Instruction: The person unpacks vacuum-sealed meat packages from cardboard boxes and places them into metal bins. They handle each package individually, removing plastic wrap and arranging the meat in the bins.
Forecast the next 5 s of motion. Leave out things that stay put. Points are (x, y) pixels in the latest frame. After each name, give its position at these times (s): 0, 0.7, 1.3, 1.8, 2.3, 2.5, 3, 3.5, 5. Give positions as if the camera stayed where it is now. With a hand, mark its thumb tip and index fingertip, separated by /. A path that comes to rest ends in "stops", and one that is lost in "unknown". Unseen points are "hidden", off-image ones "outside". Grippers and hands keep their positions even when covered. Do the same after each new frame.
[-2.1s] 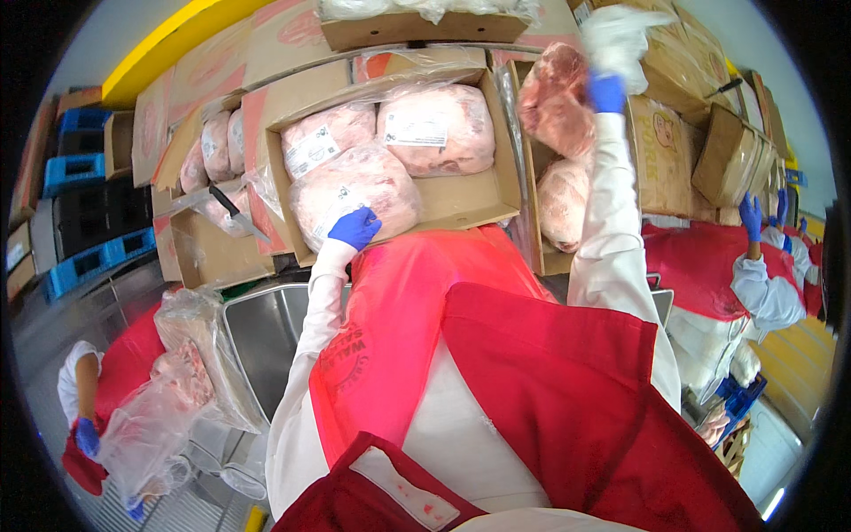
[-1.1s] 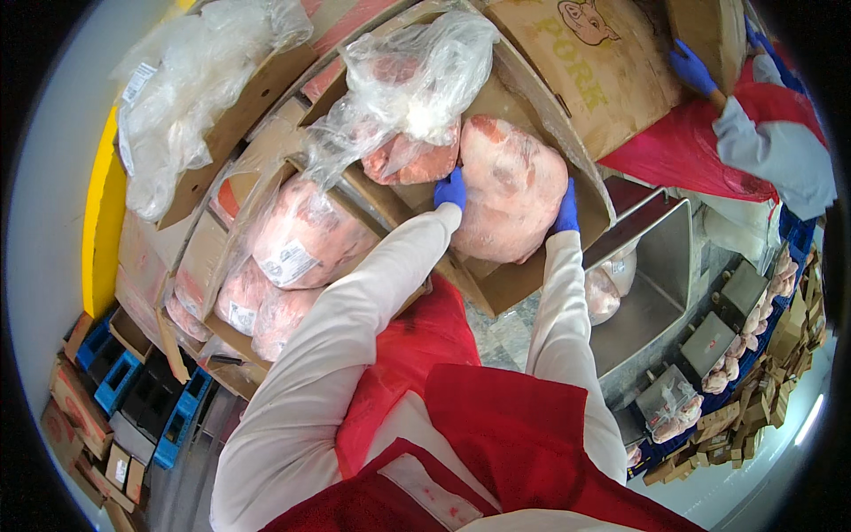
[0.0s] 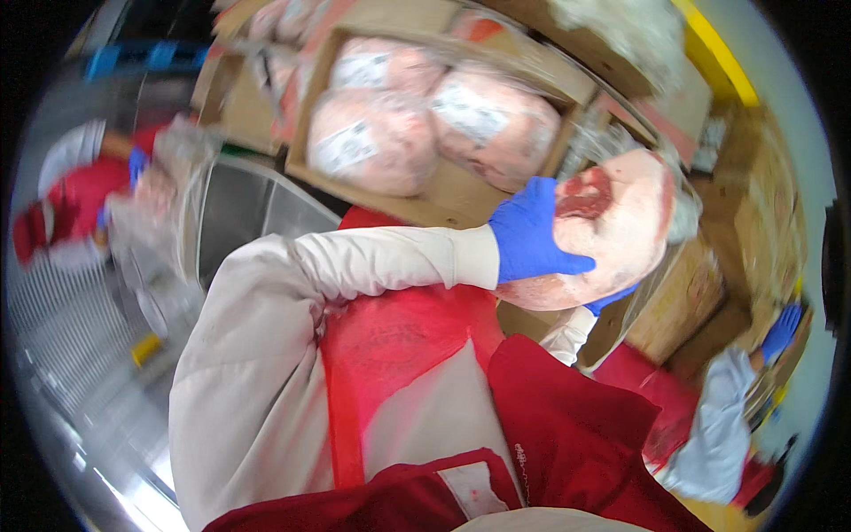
unwrapped pale pork leg: (598, 229) (276, 250) (281, 261) stops
red meat cut in loose plastic bag: (611, 193) (611, 193) (611, 193) (611, 193) (610, 195) (616, 181) (618, 177) (620, 170) (387, 68)
stainless steel wheeled bin: (259, 219) (259, 219) (280, 240) (267, 249) (259, 257) (255, 258) (251, 266) (243, 257) (243, 257)
left hand: (584, 264)/(562, 192) (236, 286)/(224, 286) (367, 263)/(361, 242) (368, 274)/(357, 252) (368, 264)/(356, 258) (366, 259)/(353, 257) (355, 261)/(346, 263) (387, 191)/(380, 191) (417, 155)/(416, 109)
right hand: (646, 257)/(648, 236) (257, 218)/(256, 221) (371, 234)/(370, 201) (422, 239)/(420, 220) (613, 181)/(635, 179) (641, 186)/(655, 184) (655, 183)/(660, 181) (677, 193)/(676, 191) (444, 141)/(448, 136)

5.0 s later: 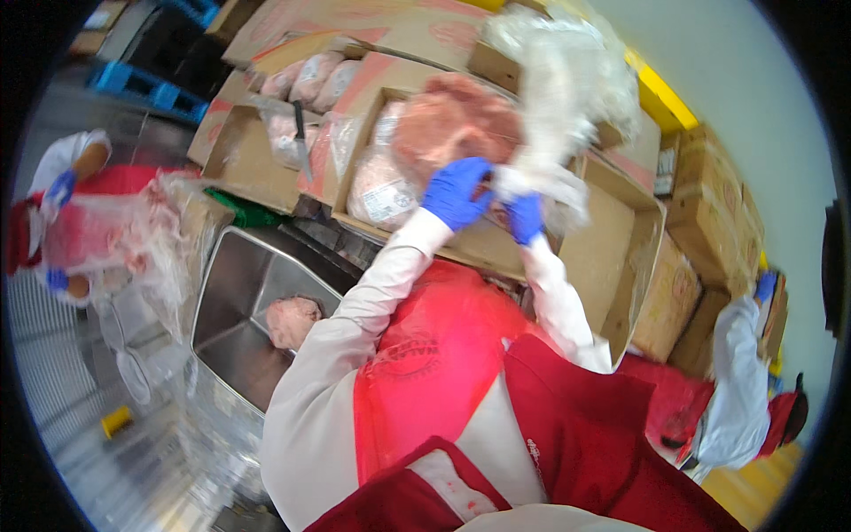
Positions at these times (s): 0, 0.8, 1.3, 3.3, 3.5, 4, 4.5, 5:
red meat cut in loose plastic bag: (459, 130) (417, 112) (417, 112) (417, 112) (417, 112) (417, 112) (417, 112) hidden
open brown cardboard box: (605, 253) (617, 254) (636, 262) (663, 257) (646, 241) (623, 266) (548, 496) outside
clear plastic box wrap: hidden (602, 359) (609, 360) (574, 47) (578, 64) (578, 64) (578, 64) hidden
left hand: (489, 199)/(488, 163) (456, 202)/(453, 183) (580, 321)/(593, 308) (562, 130)/(567, 113) (511, 236)/(516, 223) (489, 277)/(496, 268) (527, 409)/(526, 411) (404, 496)/(410, 494)
right hand: (502, 189)/(502, 186) (548, 271)/(565, 257) (568, 348)/(571, 343) (650, 346)/(638, 352) (558, 294)/(571, 289) (531, 267)/(535, 275) (529, 507)/(518, 499) outside/(365, 530)

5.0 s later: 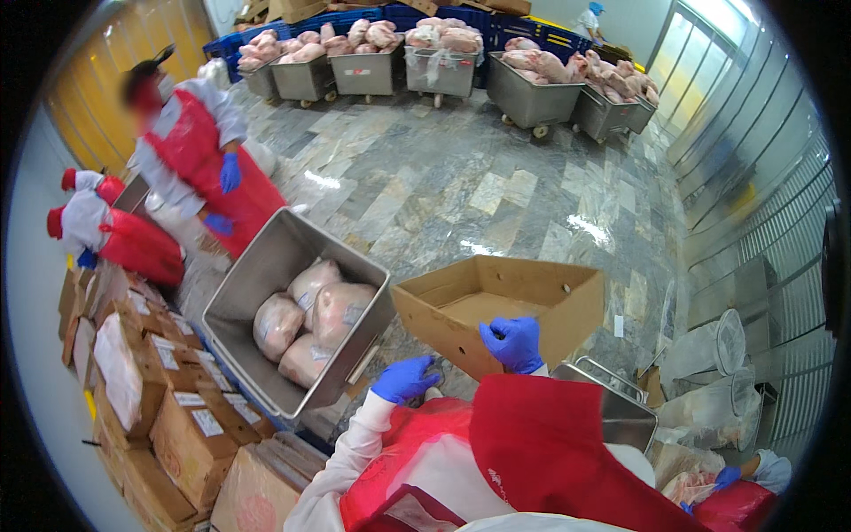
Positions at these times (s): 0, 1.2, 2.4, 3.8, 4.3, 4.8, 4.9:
open brown cardboard box: (499, 309) (514, 46) hidden hidden hidden hidden hidden
left hand: (438, 379)/(431, 364) (444, 142)/(437, 140) (427, 110)/(418, 112) (437, 117)/(429, 118) (439, 114)/(431, 115) (444, 128)/(438, 128) (445, 133)/(440, 133)
right hand: (487, 326)/(501, 339) (558, 41)/(560, 39) (482, 120)/(485, 124) (490, 125)/(492, 129) (490, 121)/(492, 126) (493, 139)/(495, 143) (493, 147)/(495, 152)

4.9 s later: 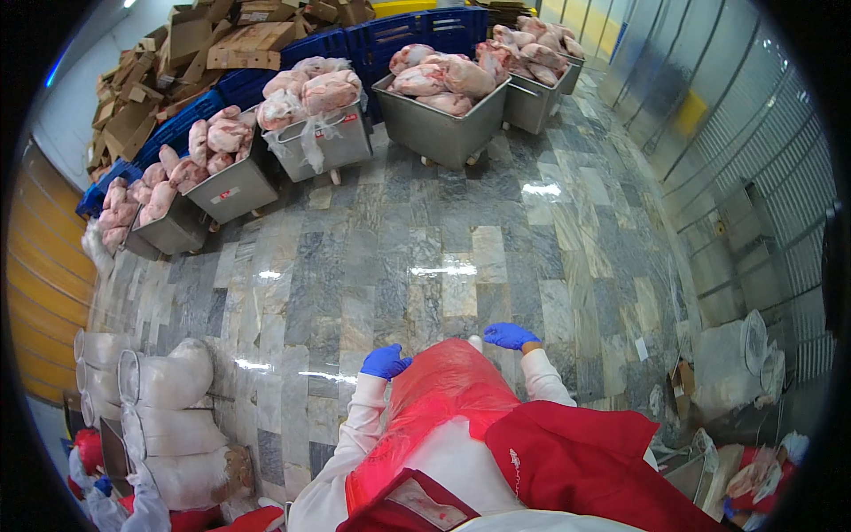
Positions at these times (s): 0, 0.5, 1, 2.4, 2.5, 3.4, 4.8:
stainless steel wheeled bin: (685, 475) (685, 475) (685, 475) (685, 475) (685, 475) outside outside
left hand: (410, 359)/(398, 348) (480, 385)/(470, 369) (578, 463)/(581, 445) outside outside outside unknown
right hand: (485, 339)/(486, 334) (544, 386)/(545, 379) (596, 485)/(592, 480) outside outside unknown

